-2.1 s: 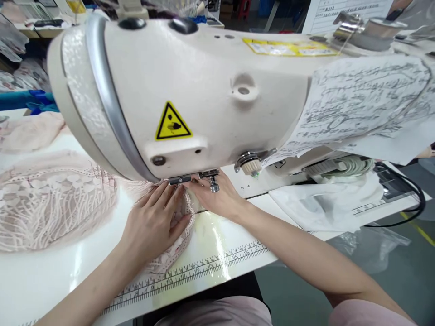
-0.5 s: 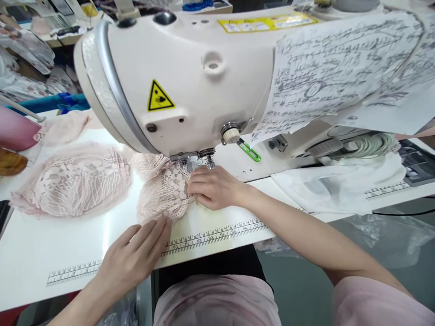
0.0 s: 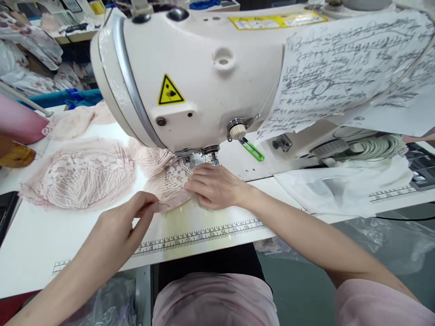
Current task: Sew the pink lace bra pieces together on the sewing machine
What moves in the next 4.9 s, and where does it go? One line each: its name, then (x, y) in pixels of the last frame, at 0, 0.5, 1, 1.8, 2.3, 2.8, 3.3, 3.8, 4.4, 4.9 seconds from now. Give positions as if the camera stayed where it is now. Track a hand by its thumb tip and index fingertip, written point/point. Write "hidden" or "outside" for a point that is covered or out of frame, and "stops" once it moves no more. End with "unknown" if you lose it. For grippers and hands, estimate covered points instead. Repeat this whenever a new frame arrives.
pink lace bra cup piece: (169, 184) (170, 182) (173, 179) (171, 181) (173, 180) (176, 179) (177, 179) (175, 180) (173, 178) (174, 175)
left hand: (157, 211)/(156, 206) (164, 205)/(167, 200) (174, 195)/(186, 189) (180, 191)/(186, 184) (182, 186)/(183, 169) (184, 188)/(187, 169) (183, 186)/(190, 169) (177, 188)/(189, 172) (171, 184)/(185, 170) (176, 185)/(184, 168)
right hand: (194, 193)/(189, 188) (190, 198)/(190, 189) (199, 184)/(198, 193) (192, 190)/(190, 190) (188, 193)/(189, 193) (192, 182)/(190, 184) (194, 177)/(191, 180) (193, 179)/(190, 183) (191, 176)/(186, 183) (193, 172)/(188, 177)

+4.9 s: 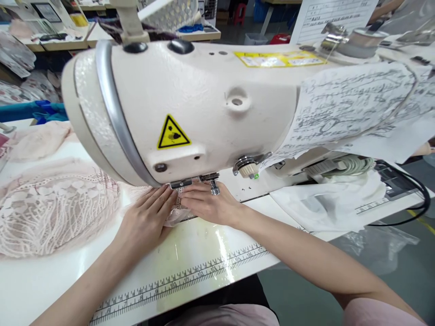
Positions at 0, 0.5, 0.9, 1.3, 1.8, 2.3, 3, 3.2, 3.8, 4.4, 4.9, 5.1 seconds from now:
pink lace bra cup piece: (168, 203) (170, 201) (170, 200) (169, 200) (165, 198) (165, 201) (166, 199) stops
right hand: (190, 198)/(184, 203) (192, 191)/(189, 195) (192, 188)/(189, 191) (196, 187)/(191, 194) (191, 194)/(185, 198) (185, 201)/(182, 209) (192, 194)/(191, 201) (192, 192)/(193, 199) (194, 189)/(191, 192) (189, 195)/(183, 200) (182, 200)/(178, 203) (181, 201)/(178, 202)

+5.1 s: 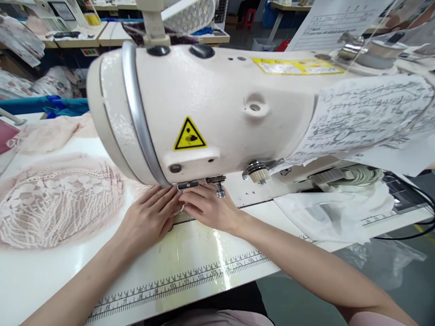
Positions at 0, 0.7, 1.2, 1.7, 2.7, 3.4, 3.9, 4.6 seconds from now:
right hand: (185, 202)/(182, 202) (190, 203)/(183, 212) (187, 203)/(183, 211) (191, 200)/(187, 208) (194, 206)/(187, 203) (204, 204)/(189, 206) (202, 204)/(190, 206) (205, 197)/(195, 200)

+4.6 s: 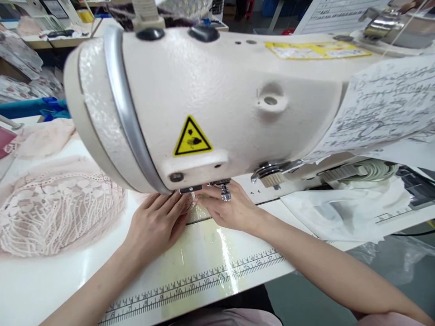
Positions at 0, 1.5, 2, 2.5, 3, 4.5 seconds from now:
right hand: (209, 198)/(198, 202) (201, 203)/(189, 193) (202, 202)/(188, 189) (203, 196)/(193, 190) (205, 196)/(194, 190) (209, 193)/(194, 192)

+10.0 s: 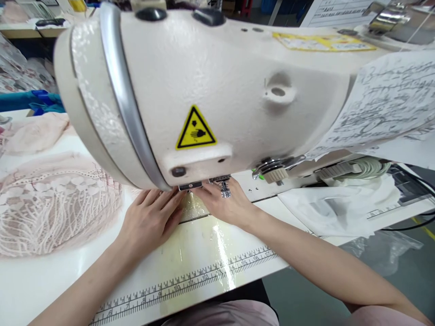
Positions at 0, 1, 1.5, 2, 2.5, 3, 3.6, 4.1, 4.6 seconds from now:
left hand: (179, 209)/(185, 190) (180, 209)/(188, 189) (180, 209)/(187, 190) (180, 209)/(189, 190) (180, 209)/(187, 189) (181, 209)/(187, 187) (181, 209)/(184, 188) (181, 208)/(184, 185) (182, 205)/(179, 183)

